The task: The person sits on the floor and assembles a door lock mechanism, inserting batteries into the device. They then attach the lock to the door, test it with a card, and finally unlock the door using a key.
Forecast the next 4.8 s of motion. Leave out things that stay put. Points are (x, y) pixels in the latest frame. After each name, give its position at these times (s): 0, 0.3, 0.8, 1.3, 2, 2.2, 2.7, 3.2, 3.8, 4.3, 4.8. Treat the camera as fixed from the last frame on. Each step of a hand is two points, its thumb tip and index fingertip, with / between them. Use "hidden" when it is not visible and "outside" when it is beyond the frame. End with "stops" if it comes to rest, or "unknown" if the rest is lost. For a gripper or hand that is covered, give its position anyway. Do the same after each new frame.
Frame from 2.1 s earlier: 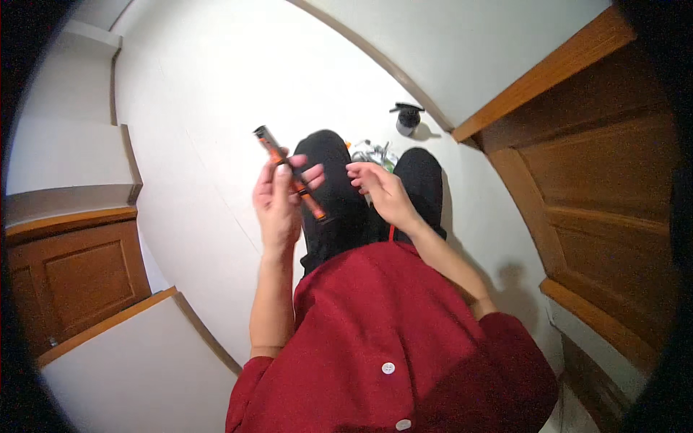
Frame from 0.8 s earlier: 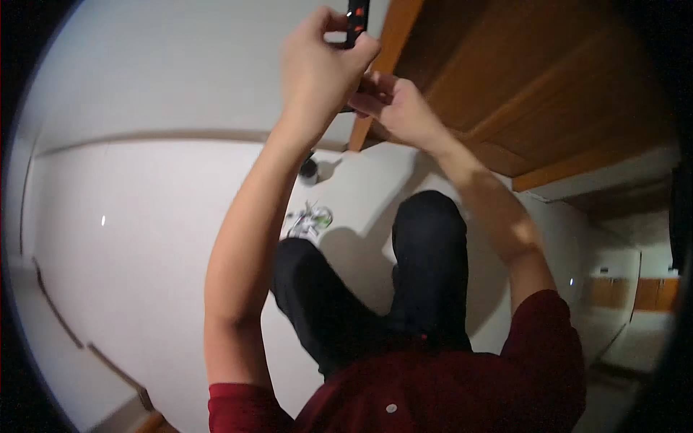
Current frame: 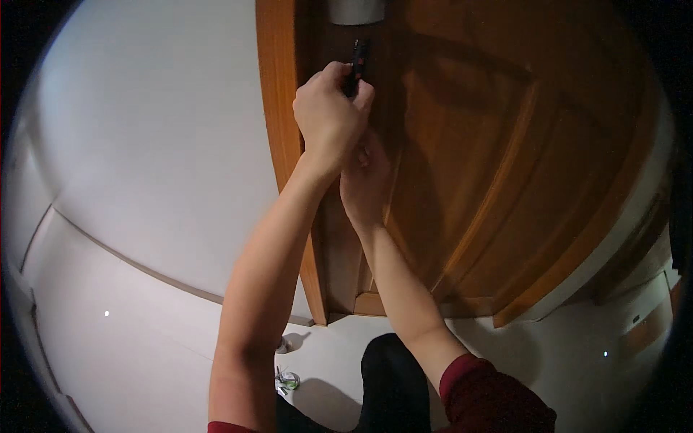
black battery holder with red batteries: (356, 71) (365, 63) (362, 58) (376, 32) (372, 23) (375, 27) (375, 22) (367, 50) (374, 80) (370, 46) outside
left hand: (364, 81)/(347, 70) (372, 75)/(359, 65) (370, 60)/(356, 46) (385, 39)/(370, 24) (378, 20)/(366, 10) (385, 21)/(371, 12) (382, 20)/(369, 9) (376, 51)/(364, 40) (384, 47)/(360, 38) (381, 46)/(362, 43) (374, 4)/outside
right hand: (351, 135)/(352, 117) (357, 131)/(363, 116) (358, 125)/(363, 113) (368, 106)/(376, 90) (371, 99)/(381, 68) (382, 98)/(387, 68) (376, 93)/(384, 60) (370, 122)/(377, 92) (369, 123)/(389, 86) (359, 112)/(381, 82) (354, 71)/(378, 48)

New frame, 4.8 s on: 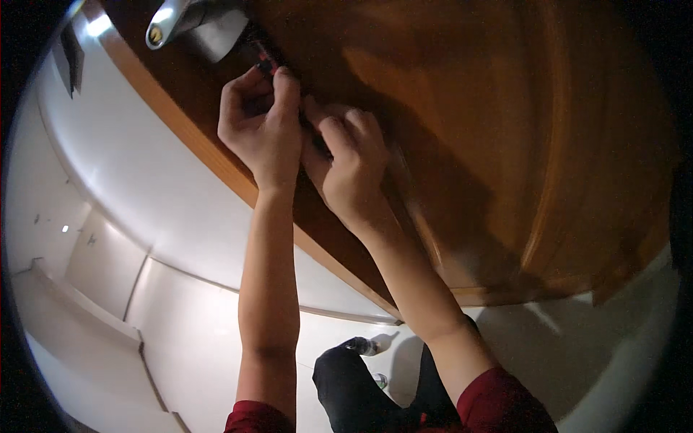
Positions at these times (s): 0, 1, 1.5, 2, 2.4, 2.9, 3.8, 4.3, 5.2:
black battery holder with red batteries: (269, 63) (287, 71) (263, 59) (273, 57) (274, 53) (289, 48) (298, 85) (288, 72) hidden
left hand: (284, 70)/(268, 72) (300, 78)/(290, 83) (274, 58)/(267, 66) (274, 117)/(223, 91) (297, 102)/(215, 67) (298, 98)/(256, 74) (279, 99)/(244, 90) (249, 108)/(237, 97) (309, 108)/(284, 93)
right hand: (307, 133)/(312, 105) (326, 130)/(325, 104) (303, 104)/(302, 88) (265, 67)/(278, 55) (274, 69)/(283, 39) (328, 84)/(296, 75) (317, 99)/(307, 73) (288, 76)/(286, 42) (322, 98)/(324, 72)

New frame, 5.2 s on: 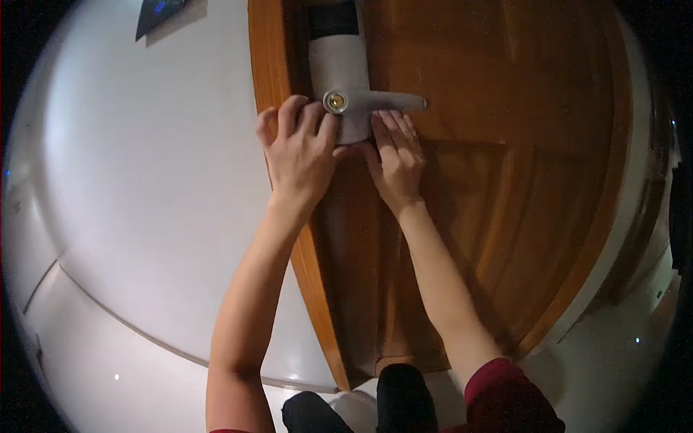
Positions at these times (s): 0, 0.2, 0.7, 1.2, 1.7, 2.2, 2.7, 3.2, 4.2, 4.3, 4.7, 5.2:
left hand: (344, 146)/(331, 118) (345, 156)/(330, 133) (351, 128)/(351, 111) (344, 137)/(342, 138) (339, 132)/(350, 116) (319, 177)/(326, 149) outside outside outside outside outside outside
right hand: (361, 141)/(376, 115) (363, 152)/(371, 127) (385, 130)/(390, 104) (384, 133)/(386, 106) (382, 130)/(389, 97) (369, 131)/(385, 112) unknown

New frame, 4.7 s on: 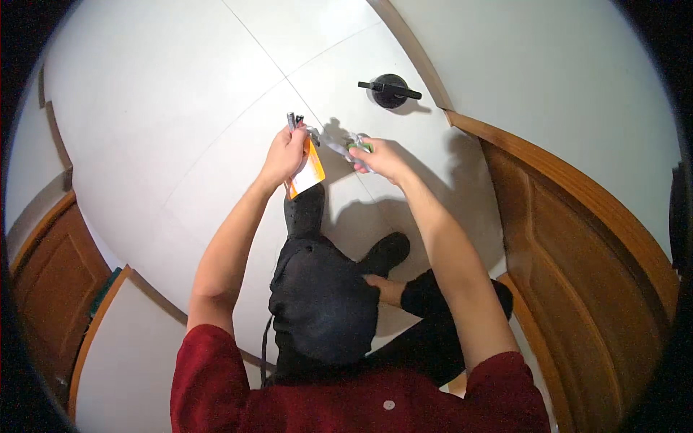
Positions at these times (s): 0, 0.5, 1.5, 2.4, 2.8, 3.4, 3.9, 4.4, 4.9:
orange and white battery package: (306, 172) (307, 374) hidden hidden hidden hidden hidden hidden hidden
lanyard with keys and green tag: (346, 148) (303, 247) hidden hidden hidden hidden hidden hidden hidden
bunch of loose batteries: (295, 120) (280, 305) hidden hidden hidden hidden hidden hidden hidden
left hand: (303, 127)/(304, 141) (289, 321)/(301, 339) unknown
right hand: (349, 150)/(352, 150) (393, 99)/(403, 79) (396, 408)/(416, 383) outside (465, 431)/(461, 422) outside outside outside outside

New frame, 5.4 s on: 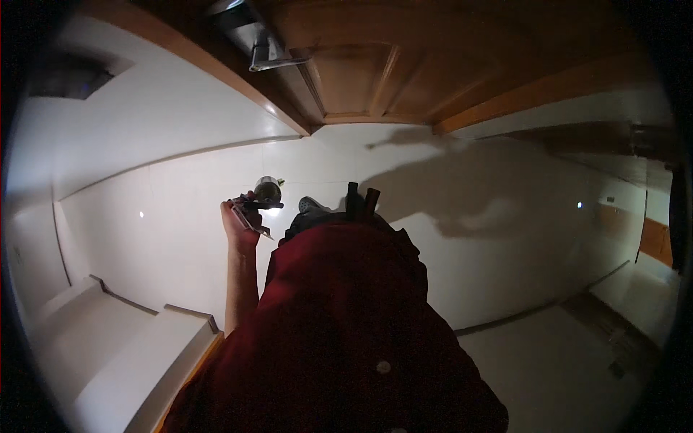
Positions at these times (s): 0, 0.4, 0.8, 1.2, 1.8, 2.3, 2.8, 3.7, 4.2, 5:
orange and white battery package: (249, 221) (267, 210) (252, 177) (243, 189) (242, 195) (253, 218) (259, 216) (257, 212) (256, 212) (241, 214)
spray bottle with black top: (266, 194) (268, 193) (258, 157) (254, 166) (249, 179) (259, 181) (270, 182) (260, 187) (258, 182) (249, 191)
lanyard with keys and green tag: (280, 182) hidden hidden hidden hidden (219, 208) hidden hidden (236, 173) hidden
bunch of loose batteries: hidden (239, 190) (230, 177) (219, 161) (221, 166) (241, 173) (250, 171) (238, 179) (237, 181) (221, 182)
key card in clear plastic sleeve: hidden hidden (241, 165) (229, 168) (243, 165) (261, 176) (277, 210) (295, 26) (294, 74) (258, 246)
left hand: (231, 200)/(244, 196) (238, 187)/(256, 186) (232, 156)/(252, 157) (227, 163)/(246, 158) (227, 170)/(241, 173) (246, 180)/(258, 188) (251, 180)/(267, 180) (242, 182)/(258, 184) (241, 184)/(257, 184) (224, 183)/(239, 186)
right hand: (424, 280)/(426, 284) (440, 262)/(445, 265) (267, 190)/(269, 181) (246, 188)/(245, 179) (256, 177)/(247, 149) (266, 187)/(240, 135) (279, 182)/(271, 168) (285, 15)/(301, 4) (290, 60)/(297, 50) (274, 240)/(260, 242)

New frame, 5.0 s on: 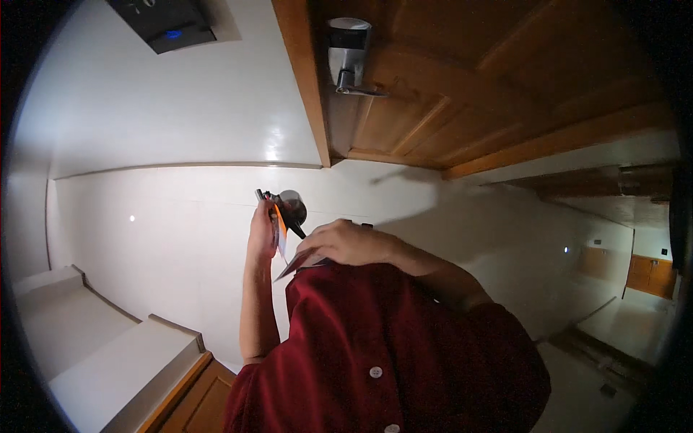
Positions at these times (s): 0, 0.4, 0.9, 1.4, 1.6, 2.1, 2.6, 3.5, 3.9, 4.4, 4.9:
orange and white battery package: (279, 231) (291, 209) (293, 197) (264, 186) (270, 184) (277, 167) (273, 160) (279, 164) (280, 173) (277, 163) (283, 164)
spray bottle with black top: (290, 209) (305, 204) (307, 197) (278, 177) (285, 166) (288, 151) (283, 149) (291, 152) (290, 163) (287, 150) (291, 156)
lanyard with keys and green tag: hidden hidden hidden (259, 150) (262, 147) (269, 141) (276, 135) (281, 136) (279, 135) (277, 134) hidden
key card in clear plastic sleeve: (303, 261) (277, 283) (240, 314) (250, 313) (260, 304) (288, 286) (286, 278) (299, 278) (309, 279) (308, 278) (317, 272)
left hand: (267, 197)/(281, 202) (282, 180)/(295, 191) (285, 174)/(298, 179) (253, 160)/(268, 163) (254, 160)/(269, 160) (262, 149)/(274, 149) (254, 144)/(272, 141) (257, 148)/(276, 144) (259, 160)/(276, 154) (255, 151)/(273, 146) (263, 152)/(276, 149)
right hand: (319, 258)/(306, 258) (282, 328)/(267, 339) (253, 311)/(241, 308) (361, 91)/(357, 88) (357, 86)/(353, 83) (363, 86)/(357, 79) (364, 93)/(359, 89) (364, 91)/(352, 93) (361, 87)/(352, 91) (368, 94)/(360, 92) (359, 92)/(355, 84)

